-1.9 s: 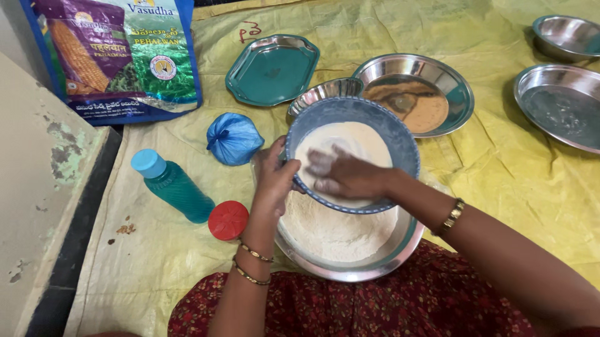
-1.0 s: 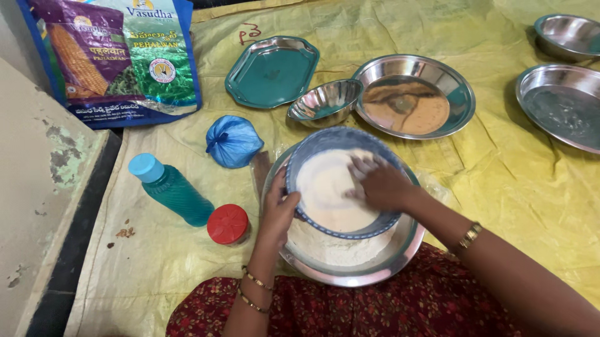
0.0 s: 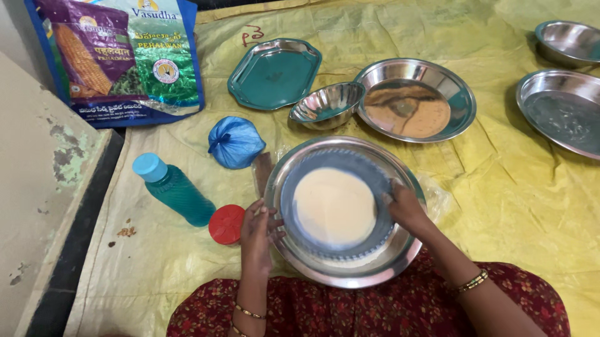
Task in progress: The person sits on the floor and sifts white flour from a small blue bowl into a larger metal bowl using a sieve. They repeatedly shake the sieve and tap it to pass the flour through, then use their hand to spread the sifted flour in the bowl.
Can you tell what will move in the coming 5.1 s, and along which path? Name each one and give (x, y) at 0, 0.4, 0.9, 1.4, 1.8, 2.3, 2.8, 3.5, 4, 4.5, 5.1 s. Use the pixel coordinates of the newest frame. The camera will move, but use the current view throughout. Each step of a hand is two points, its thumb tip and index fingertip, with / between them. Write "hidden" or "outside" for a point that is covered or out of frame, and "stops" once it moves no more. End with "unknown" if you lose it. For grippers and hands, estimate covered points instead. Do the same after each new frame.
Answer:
round blue flour sieve: (337, 203) (333, 200) (341, 206) (341, 205) (325, 210) (331, 217) (341, 214) (338, 211) (346, 213) (339, 217) (333, 208)
left hand: (266, 206)/(264, 199) (304, 220)/(285, 211) (303, 223)/(289, 209) (294, 219)/(287, 210) (275, 212)/(272, 205) (278, 214)/(280, 209) (285, 214)/(286, 207) (283, 215)/(286, 207) (293, 214)/(293, 205) (286, 211)/(289, 204) (282, 214)/(287, 208)
right hand: (385, 194)/(389, 190) (376, 206)/(387, 199) (310, 214)/(318, 179) (314, 215)/(317, 175) (343, 251)/(335, 248) (320, 262)/(304, 255) (315, 253)/(303, 224) (337, 250)/(327, 236) (328, 225)/(321, 189) (340, 266)/(328, 266) (346, 226)/(358, 211)

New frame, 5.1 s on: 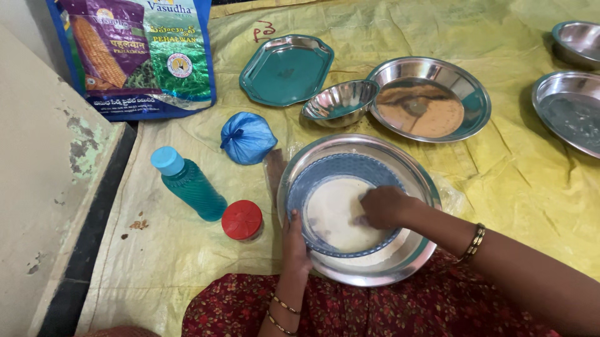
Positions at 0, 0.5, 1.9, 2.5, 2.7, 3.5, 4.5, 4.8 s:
round blue flour sieve: (345, 205) (358, 213) (355, 220) (349, 215) (337, 212) (355, 219) (358, 219) (347, 217)
left hand: (294, 209)/(298, 204) (308, 209)/(305, 204) (304, 211)/(299, 202) (302, 214)/(294, 201) (292, 214)/(291, 204) (303, 210)/(300, 203) (306, 211)/(306, 201) (296, 209)/(295, 201)
right hand: (358, 224)/(370, 209) (337, 244)/(319, 224) (330, 239)/(319, 205) (334, 215)/(343, 189) (364, 236)/(367, 232) (335, 248)/(324, 215) (328, 239)/(320, 205) (344, 259)/(334, 232)

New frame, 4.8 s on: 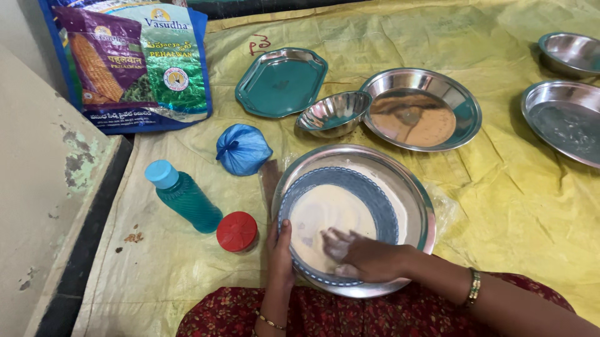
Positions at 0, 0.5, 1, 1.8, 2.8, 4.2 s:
round blue flour sieve: (337, 227) (337, 221) (337, 220) (352, 225) (350, 224) (341, 218)
left hand: (286, 219)/(287, 211) (284, 218)/(285, 210) (286, 218)/(286, 209) (301, 219)/(299, 210) (298, 222)/(300, 213) (290, 220)/(289, 208)
right hand: (334, 269)/(325, 241) (339, 263)/(336, 233) (342, 256)/(345, 229) (318, 254)/(312, 231) (321, 271)/(313, 243) (330, 263)/(322, 227)

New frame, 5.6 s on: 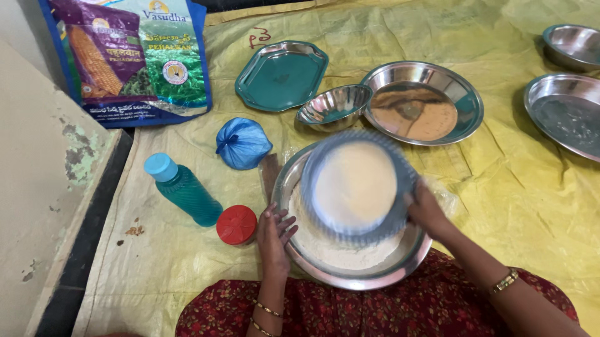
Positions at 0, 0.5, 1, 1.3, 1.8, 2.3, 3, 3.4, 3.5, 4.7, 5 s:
round blue flour sieve: (357, 187) (343, 199) (363, 218) (360, 219) (368, 229) (351, 218) (354, 220) (358, 219) (353, 195) (361, 223) (359, 222)
left hand: (267, 212)/(276, 204) (321, 225)/(299, 218) (314, 221)/(310, 212) (311, 220)/(311, 210) (317, 222)/(317, 210) (303, 217)/(298, 211) (302, 218)/(302, 211) (292, 215)/(285, 200) (284, 217)/(276, 206) (312, 223)/(307, 218) (308, 223)/(304, 215)
right hand: (406, 193)/(411, 182) (385, 210)/(401, 187) (343, 251)/(332, 216) (346, 254)/(329, 219) (342, 267)/(321, 239) (336, 258)/(326, 228) (342, 224)/(333, 195) (388, 181)/(394, 175) (395, 185)/(401, 184) (334, 247)/(323, 209) (333, 252)/(321, 212)

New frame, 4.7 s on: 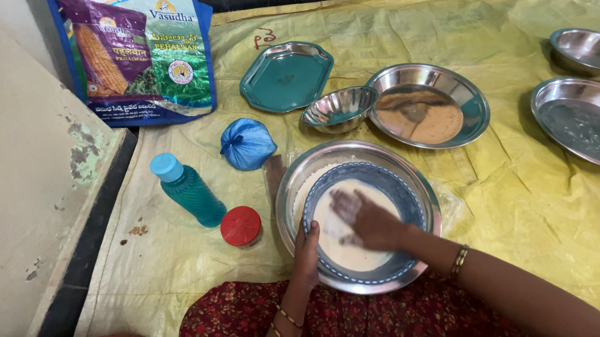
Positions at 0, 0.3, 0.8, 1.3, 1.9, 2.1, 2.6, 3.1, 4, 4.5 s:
round blue flour sieve: (364, 223) (361, 222) (364, 221) (365, 221) (359, 222) (362, 225) (346, 216) (347, 203) (359, 215) (359, 224)
left hand: (314, 222)/(309, 217) (311, 222)/(306, 215) (312, 223)/(311, 216) (311, 220)/(311, 213) (305, 219)/(307, 213) (309, 218)/(309, 212) (290, 211)/(290, 199) (289, 211)/(282, 201) (309, 222)/(305, 215) (305, 220)/(311, 217)
right hand: (336, 248)/(325, 209) (336, 252)/(323, 212) (339, 250)/(328, 217) (332, 258)/(322, 231) (340, 268)/(329, 253) (335, 236)/(332, 204) (387, 192)/(393, 173) (392, 192)/(397, 174) (338, 252)/(327, 218) (347, 270)/(325, 254)

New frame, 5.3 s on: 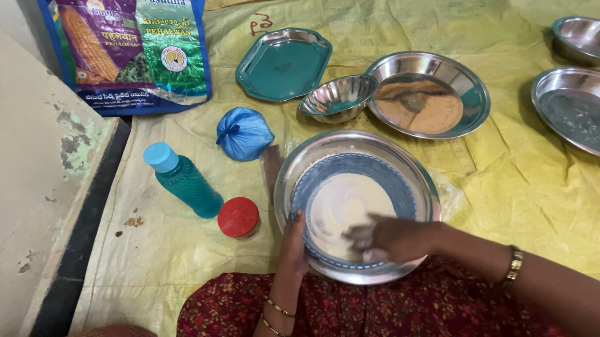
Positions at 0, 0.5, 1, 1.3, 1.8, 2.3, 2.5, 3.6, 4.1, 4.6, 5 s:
round blue flour sieve: (352, 211) (344, 204) (342, 198) (352, 205) (349, 206) (352, 208) (362, 216) (359, 217) (354, 214) (356, 212) (366, 213)
left hand: (298, 209)/(304, 206) (289, 206)/(299, 202) (288, 207)/(295, 199) (293, 208)/(303, 201) (296, 206)/(301, 202) (300, 209)/(302, 199) (304, 210)/(306, 201) (301, 210)/(304, 202) (301, 208)/(304, 201) (298, 211)/(301, 201) (310, 212)/(312, 201)
right hand: (364, 259)/(351, 250) (337, 246)/(323, 225) (343, 239)/(329, 220) (317, 237)/(306, 210) (354, 221)/(350, 196) (354, 233)/(345, 208) (330, 248)/(316, 222) (341, 267)/(322, 248) (352, 261)/(339, 237) (338, 252)/(330, 228) (335, 253)/(322, 220)

